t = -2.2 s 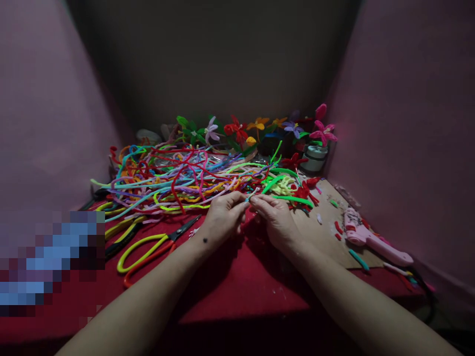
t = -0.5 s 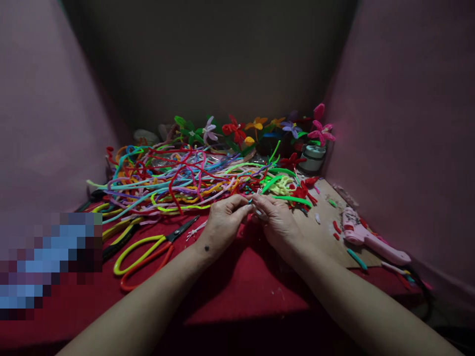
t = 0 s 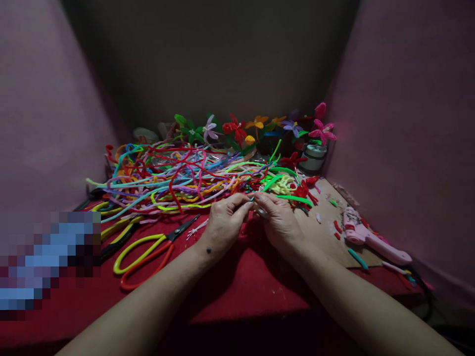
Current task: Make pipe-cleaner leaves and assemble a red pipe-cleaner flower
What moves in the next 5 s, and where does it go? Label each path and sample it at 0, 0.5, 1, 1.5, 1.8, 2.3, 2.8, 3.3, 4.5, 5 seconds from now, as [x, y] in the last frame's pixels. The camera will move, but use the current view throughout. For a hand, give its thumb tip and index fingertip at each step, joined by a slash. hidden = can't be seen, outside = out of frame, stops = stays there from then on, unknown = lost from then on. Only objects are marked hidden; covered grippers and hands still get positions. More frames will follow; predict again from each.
small bundle of white and pink flower stamens: [255, 205] [256, 205] [250, 198] [251, 200] [254, 202] [255, 200] [252, 204] [257, 208] [257, 218] [256, 213]
left hand: [253, 204]/[255, 212] [254, 206]/[256, 210] [251, 201]/[251, 210] [253, 200]/[251, 210] [252, 199]/[253, 208] [254, 199]/[255, 213] [252, 208]/[252, 208] [250, 203]/[256, 199] [255, 214]/[266, 207] [261, 233]/[264, 239]

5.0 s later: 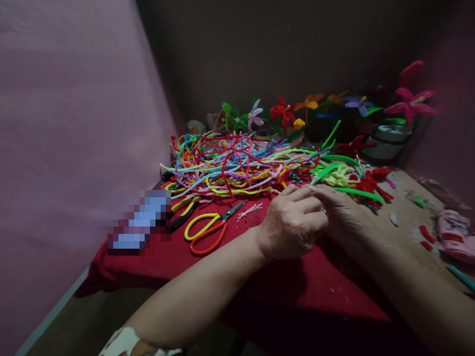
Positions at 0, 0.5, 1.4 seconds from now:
left hand: [324, 222]/[324, 230] [315, 206]/[312, 179] [303, 195]/[303, 201]

